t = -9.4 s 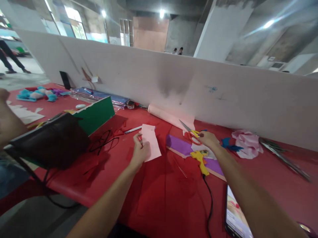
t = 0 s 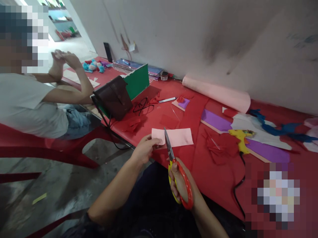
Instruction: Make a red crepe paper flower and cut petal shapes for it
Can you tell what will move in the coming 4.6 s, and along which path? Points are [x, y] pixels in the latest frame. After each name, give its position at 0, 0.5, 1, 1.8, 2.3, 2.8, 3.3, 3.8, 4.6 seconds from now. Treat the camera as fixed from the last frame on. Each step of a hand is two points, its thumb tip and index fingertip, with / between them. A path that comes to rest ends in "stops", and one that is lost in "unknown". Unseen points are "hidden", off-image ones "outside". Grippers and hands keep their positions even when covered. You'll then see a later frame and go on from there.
pink paper sheet: [176, 137] [176, 138] [171, 131] [163, 120] stops
pink paper petal: hidden [176, 159] [187, 159] [189, 152] [184, 156] [186, 153] stops
red and yellow scissors: [173, 163] [190, 157] [205, 158] [207, 158] [206, 159] [207, 159] [208, 160] [209, 159] [212, 161]
left hand: [165, 140]/[163, 138] [174, 162]/[174, 160] unknown
right hand: [173, 161]/[165, 164] [176, 163]/[181, 154] [191, 162]/[197, 154] [194, 159]/[200, 153] [191, 161]/[197, 153] [193, 162]/[198, 154] [192, 162]/[199, 154] [193, 161]/[200, 153] [196, 161]/[204, 155]

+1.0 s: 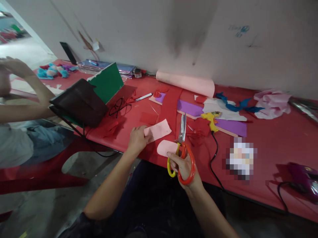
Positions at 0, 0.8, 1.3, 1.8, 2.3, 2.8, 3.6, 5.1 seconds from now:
pink paper sheet: [147, 126] [138, 117] stops
pink paper petal: [166, 149] [167, 142] [163, 147] [164, 144] [164, 145] [164, 143] [166, 144] [163, 137]
red and yellow scissors: [181, 144] [182, 144] [182, 144] [183, 145] [183, 145] [184, 144] [187, 145] [179, 170]
right hand: [169, 151]/[175, 142] [170, 148]/[177, 141] [168, 150]/[175, 141] [170, 151]/[176, 142] [169, 151]/[176, 142] [170, 150]/[177, 141] [173, 149]/[181, 142] [171, 176]/[173, 162]

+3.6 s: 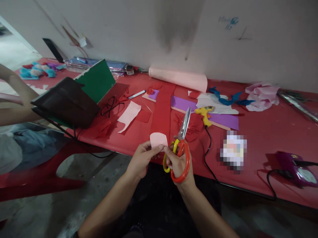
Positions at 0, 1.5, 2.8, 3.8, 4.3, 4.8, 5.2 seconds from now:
pink paper petal: [158, 141] [155, 135] [160, 139] stops
red and yellow scissors: [179, 141] [173, 166] stops
left hand: [164, 146]/[163, 146] [162, 137]/[160, 136] [168, 142]/[167, 140] stops
right hand: [166, 146]/[174, 138] [164, 172]/[167, 158] [171, 170]/[166, 167] stops

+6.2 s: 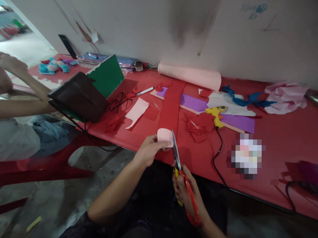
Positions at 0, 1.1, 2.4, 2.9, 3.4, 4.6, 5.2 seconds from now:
pink paper petal: [165, 138] [168, 144] [162, 139] [160, 137] [162, 143] [161, 143] [158, 140]
left hand: [172, 143]/[171, 141] [174, 147]/[174, 144] [165, 142]/[165, 137] [163, 139]/[163, 135] [169, 145]/[169, 140] [167, 146]/[168, 141] [165, 143]/[165, 139]

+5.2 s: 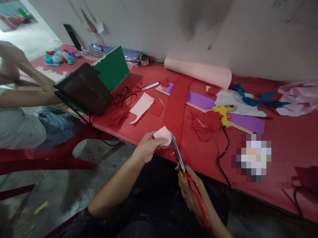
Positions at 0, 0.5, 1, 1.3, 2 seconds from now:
pink paper petal: [163, 136] [161, 136] [164, 140] [139, 131] [161, 122]
red and yellow scissors: [183, 172] [182, 172] [190, 172] [191, 170] [194, 159]
left hand: [170, 140]/[171, 136] [168, 138]/[167, 136] [170, 145]/[172, 140] [144, 137]/[142, 138] [160, 124]/[161, 126]

